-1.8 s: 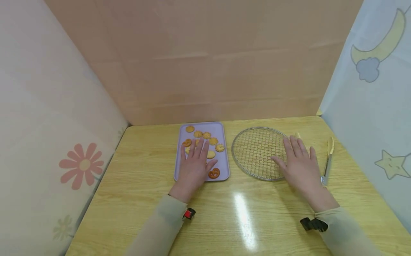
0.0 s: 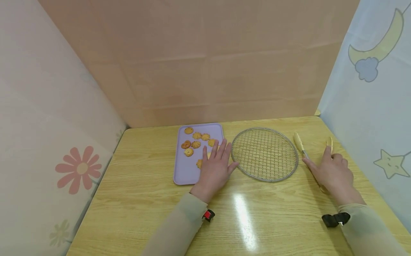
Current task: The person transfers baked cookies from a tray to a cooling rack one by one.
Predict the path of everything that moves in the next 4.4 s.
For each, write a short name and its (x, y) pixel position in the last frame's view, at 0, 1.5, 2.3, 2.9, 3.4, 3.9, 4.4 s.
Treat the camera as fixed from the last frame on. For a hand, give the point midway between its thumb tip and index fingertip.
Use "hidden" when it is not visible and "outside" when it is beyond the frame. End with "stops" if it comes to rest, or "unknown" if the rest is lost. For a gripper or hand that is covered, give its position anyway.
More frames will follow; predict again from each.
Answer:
yellow-tipped metal tongs: (318, 161) (318, 162) (307, 145) (268, 139) (250, 145) (239, 147) (235, 147)
left hand: (237, 154) (223, 155) (190, 153) (176, 157) (177, 162) stops
right hand: (326, 152) (329, 160) (316, 147) (281, 147) (262, 151) (251, 152) (248, 150)

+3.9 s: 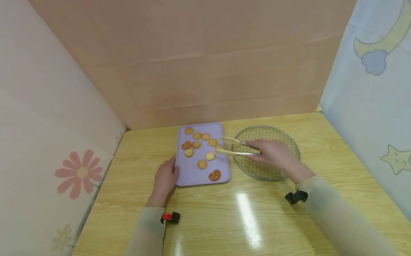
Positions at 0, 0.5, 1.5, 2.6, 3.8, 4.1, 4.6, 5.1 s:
yellow-tipped metal tongs: (239, 147) (235, 147) (233, 149) (235, 147) (277, 136) stops
round smiley-face cookie: (220, 148) (220, 148) (218, 151) (218, 147) (261, 129) (263, 130) (263, 131) (258, 133)
right hand: (252, 152) (248, 150) (245, 151) (248, 150) (291, 142) stops

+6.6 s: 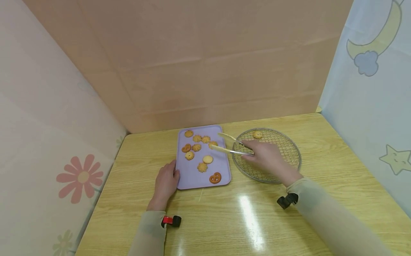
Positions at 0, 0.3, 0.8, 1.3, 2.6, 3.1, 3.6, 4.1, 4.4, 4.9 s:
right hand: (246, 150) (242, 151) (239, 152) stops

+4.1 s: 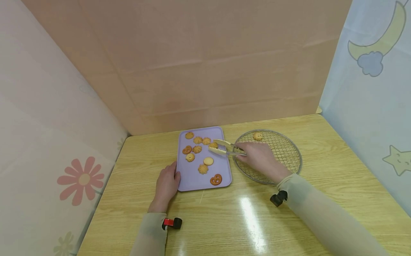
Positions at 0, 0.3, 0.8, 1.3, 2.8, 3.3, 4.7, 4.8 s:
yellow-tipped metal tongs: (230, 149) (230, 149) (228, 150) (229, 149) (236, 145) (249, 143) (289, 142) (289, 142)
golden flower-shaped cookie: (214, 146) (213, 146) (212, 147) (213, 147) (219, 140) (231, 136) (271, 133) (272, 133)
right hand: (239, 153) (239, 153) (237, 153) (237, 153) (247, 151) (260, 148) (301, 148) (302, 149)

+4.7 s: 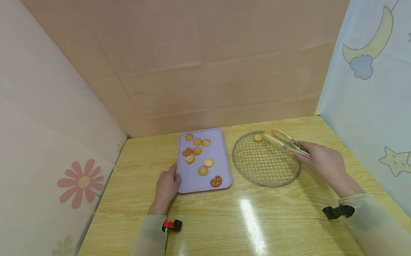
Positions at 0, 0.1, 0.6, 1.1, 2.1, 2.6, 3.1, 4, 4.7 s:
yellow-tipped metal tongs: (288, 143) (288, 143) (289, 145) (288, 146) (289, 147) (289, 147) (289, 145) (263, 144) (241, 154)
right hand: (300, 149) (301, 150) (303, 152) (302, 152) (302, 153) (303, 153) (302, 151) (276, 151) (254, 158)

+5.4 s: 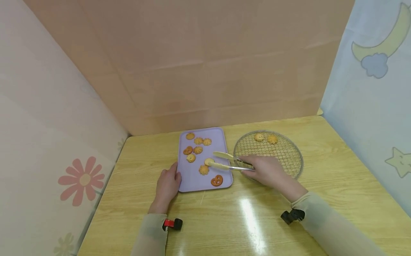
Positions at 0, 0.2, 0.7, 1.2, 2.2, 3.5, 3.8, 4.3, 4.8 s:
yellow-tipped metal tongs: (232, 163) (232, 164) (228, 164) (228, 163) (228, 161) (254, 150) (262, 150) (268, 147) (267, 147)
pale plain round cookie: (209, 161) (209, 161) (209, 161) (210, 161) (210, 156) (236, 144) (242, 142) (250, 139) (249, 140)
right hand: (244, 167) (244, 168) (240, 167) (239, 167) (239, 165) (268, 157) (275, 156) (280, 154) (279, 153)

